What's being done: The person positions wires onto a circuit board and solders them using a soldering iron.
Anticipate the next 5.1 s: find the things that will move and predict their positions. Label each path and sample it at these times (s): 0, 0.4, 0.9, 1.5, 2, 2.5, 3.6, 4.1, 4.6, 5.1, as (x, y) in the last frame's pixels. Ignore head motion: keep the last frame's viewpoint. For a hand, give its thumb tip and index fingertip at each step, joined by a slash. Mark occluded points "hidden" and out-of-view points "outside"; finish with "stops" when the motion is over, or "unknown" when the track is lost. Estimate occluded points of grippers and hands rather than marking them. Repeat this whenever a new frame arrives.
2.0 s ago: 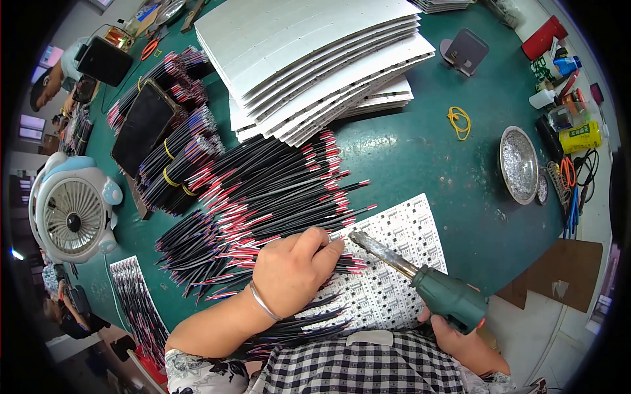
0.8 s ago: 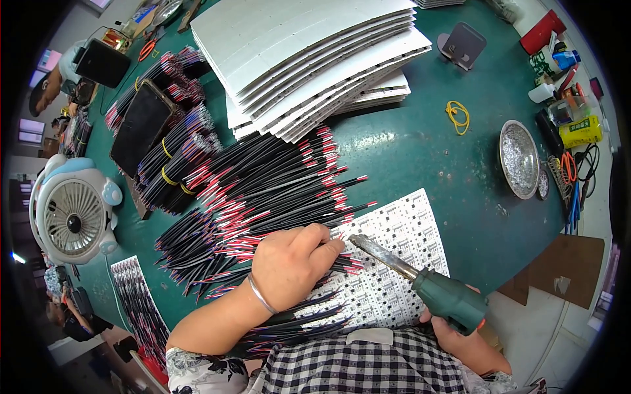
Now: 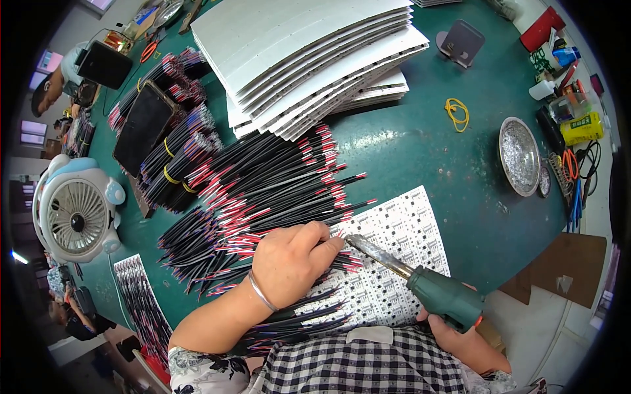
green soldering gun: (431, 287) (435, 285) (457, 281) (434, 280) (560, 258) (436, 287) (490, 268) (471, 256) (456, 304) (445, 294)
small bunch of black wires with red and white tips: (294, 255) (293, 255) (288, 260) (288, 246) (246, 280) (285, 268) (303, 272) (284, 307) (313, 280) (320, 272)
left hand: (324, 255)/(337, 242) (323, 255)/(337, 243) (316, 265)/(332, 249) (323, 255)/(340, 238) (287, 256)/(287, 229) (314, 271)/(332, 247) (330, 278)/(349, 260) (314, 304)/(331, 279) (330, 274)/(343, 258) (336, 269)/(348, 252)
right hand: (425, 313)/(427, 291) (426, 314)/(428, 297) (444, 311)/(445, 287) (422, 319)/(428, 293) (542, 284)/(547, 256) (424, 321)/(427, 298) (467, 306)/(466, 260) (453, 296)/(452, 252) (436, 330)/(431, 314) (431, 321)/(431, 300)

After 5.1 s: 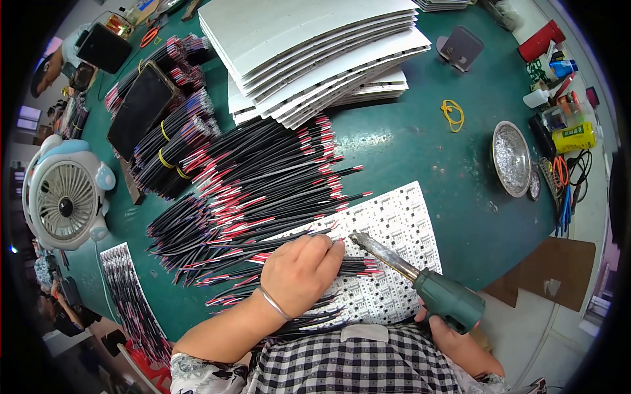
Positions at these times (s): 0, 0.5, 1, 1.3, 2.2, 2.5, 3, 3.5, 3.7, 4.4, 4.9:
green soldering gun: (437, 290) (441, 290) (441, 288) (436, 289) (444, 274) (449, 276) (445, 277) (464, 283) (477, 274) (458, 302) (437, 306)
small bunch of black wires with red and white tips: (314, 264) (314, 263) (313, 263) (312, 263) (312, 263) (311, 263) (311, 263) (309, 264) (311, 264) (302, 287) (305, 282)
left hand: (329, 261)/(342, 244) (330, 259)/(340, 245) (329, 263)/(341, 246) (329, 262)/(341, 246) (327, 263)/(340, 247) (328, 263)/(341, 247) (327, 263)/(340, 248) (326, 263)/(339, 249) (327, 266)/(338, 250) (322, 283)/(330, 270) (327, 281)/(340, 264)
right hand: (423, 316)/(423, 296) (420, 320)/(417, 306) (427, 318)/(432, 293) (423, 316)/(423, 302) (443, 305)/(439, 272) (448, 304)/(443, 272) (441, 308)/(437, 276) (452, 314)/(449, 278) (467, 305)/(462, 270) (443, 326)/(440, 298) (419, 331)/(417, 318)

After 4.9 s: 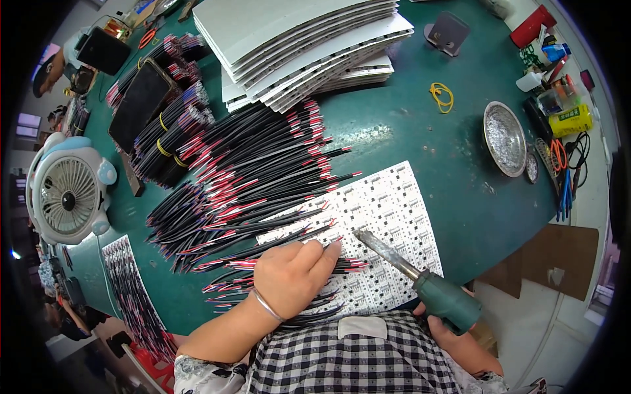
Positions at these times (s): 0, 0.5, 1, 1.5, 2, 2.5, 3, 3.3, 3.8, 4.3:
green soldering gun: (436, 292) (428, 292) (434, 293) (430, 292) (437, 293) (431, 294) (446, 294) (455, 288) (457, 288) (468, 278)
small bunch of black wires with red and white tips: (300, 266) (301, 265) (300, 263) (298, 261) (298, 260) (295, 258) (295, 258) (295, 286) (284, 250) (308, 251)
left hand: (321, 265)/(334, 247) (326, 260)/(338, 244) (324, 261)/(338, 243) (313, 266)/(337, 246) (316, 265)/(338, 245) (320, 260)/(335, 248) (321, 259)/(334, 248) (315, 281)/(328, 263) (304, 253)/(319, 233) (325, 252)/(338, 234)
right hand: (418, 318)/(416, 304) (415, 315)/(416, 290) (418, 316)/(416, 301) (417, 318)/(425, 286) (419, 317)/(418, 304) (417, 319)/(425, 288) (427, 312)/(423, 296) (446, 315)/(435, 284) (442, 318)/(442, 280) (454, 307)/(453, 272)

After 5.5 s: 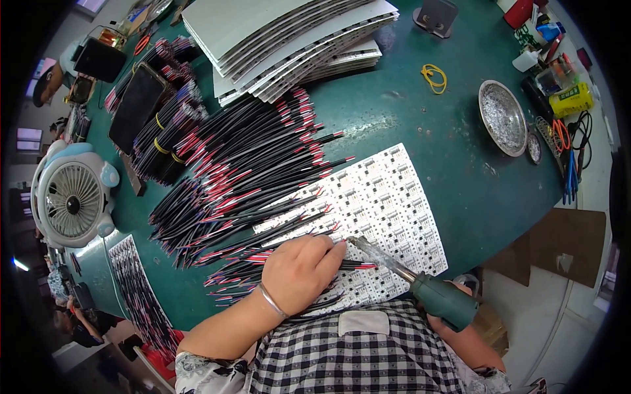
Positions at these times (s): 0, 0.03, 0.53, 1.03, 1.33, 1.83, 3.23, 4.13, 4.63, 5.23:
green soldering gun: (433, 294) (433, 293) (440, 291) (436, 295) (436, 295) (439, 296) (450, 306) (442, 302) (434, 301) (439, 305)
small bunch of black wires with red and white tips: (310, 263) (309, 263) (310, 262) (309, 263) (309, 264) (310, 263) (303, 281) stops
left hand: (332, 263)/(344, 246) (333, 263)/(344, 246) (332, 262)/(343, 247) (327, 265)/(344, 248) (326, 265)/(343, 248) (328, 266)/(346, 249) (332, 277)/(343, 262) (333, 279)/(347, 264) (333, 275)/(348, 261) (336, 275)/(346, 260)
right hand: (416, 312)/(418, 290) (416, 312)/(417, 290) (423, 308)/(417, 293) (424, 314)/(418, 297) (423, 313)/(420, 296) (425, 315)/(420, 301) (430, 323)/(425, 310) stops

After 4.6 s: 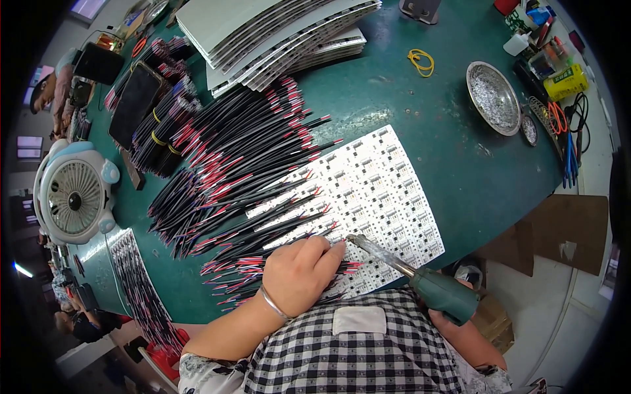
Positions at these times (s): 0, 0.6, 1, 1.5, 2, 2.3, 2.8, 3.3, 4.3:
green soldering gun: (433, 288) (438, 291) (433, 291) (432, 288) (444, 292) (437, 292) (439, 293) (463, 287) (444, 297)
small bunch of black wires with red and white tips: (301, 266) (299, 264) (299, 265) (299, 264) (300, 264) (297, 263) (299, 263) (301, 293) (305, 277)
left hand: (328, 260)/(342, 246) (330, 261)/(340, 245) (330, 261)/(342, 245) (330, 261)/(342, 244) (331, 259)/(341, 244) (322, 266)/(341, 248) (324, 262)/(341, 248) (329, 292)/(347, 274) (332, 277)/(350, 262)
right hand: (423, 310)/(424, 292) (424, 310)/(424, 294) (423, 308)/(425, 293) (420, 312)/(423, 289) (426, 311)/(425, 297) (424, 312)/(424, 299) (427, 307)/(428, 293) (449, 315)/(439, 280) (427, 319)/(430, 302)

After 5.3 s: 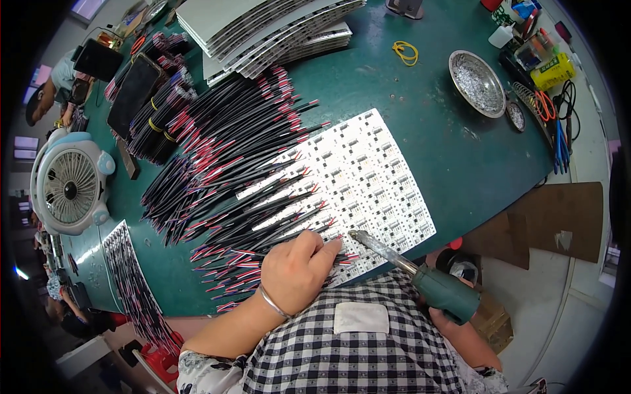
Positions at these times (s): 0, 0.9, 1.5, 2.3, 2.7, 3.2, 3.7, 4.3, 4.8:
green soldering gun: (435, 286) (433, 290) (432, 289) (434, 283) (432, 282) (456, 279) (452, 294) (444, 295) (436, 295)
small bunch of black wires with red and white tips: (296, 260) (296, 260) (295, 259) (297, 258) (297, 257) (294, 261) (295, 272) (298, 276) (302, 272)
left hand: (318, 262)/(336, 244) (321, 261)/(339, 243) (319, 261)/(338, 245) (323, 257)/(339, 245) (323, 259)/(339, 244) (326, 267)/(339, 248) (321, 276)/(333, 260) (332, 274)/(340, 260) (333, 271)/(343, 255)
right hand: (420, 308)/(421, 294) (421, 309)/(422, 292) (421, 307)/(423, 295) (418, 302)/(420, 289) (417, 304)/(419, 290) (443, 309)/(434, 278) (433, 316)/(431, 293) (425, 317)/(428, 302) (422, 316)/(426, 300)

